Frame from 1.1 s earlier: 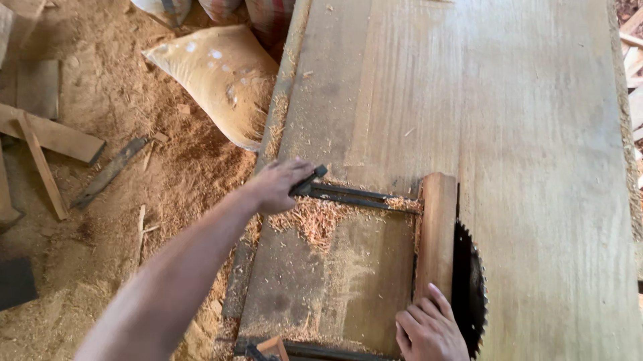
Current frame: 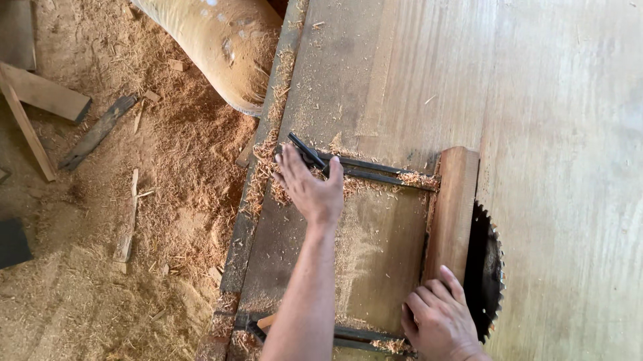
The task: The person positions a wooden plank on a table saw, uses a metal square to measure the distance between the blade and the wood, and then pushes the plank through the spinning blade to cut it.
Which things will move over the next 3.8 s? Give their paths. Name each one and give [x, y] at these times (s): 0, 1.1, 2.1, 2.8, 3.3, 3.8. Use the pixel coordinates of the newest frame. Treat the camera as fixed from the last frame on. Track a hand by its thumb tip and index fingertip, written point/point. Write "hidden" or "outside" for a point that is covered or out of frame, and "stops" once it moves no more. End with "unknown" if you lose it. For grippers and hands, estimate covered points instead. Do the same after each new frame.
black metal locking lever: [308, 152] [303, 170] hidden [334, 178] stops
left hand: [334, 160]/[283, 145] [334, 136]/[313, 137] [335, 147]/[323, 148] [323, 234]/[309, 196] unknown
right hand: [408, 309]/[411, 303] [403, 310]/[409, 311] [402, 305]/[414, 306] [408, 325]/[422, 329] outside outside

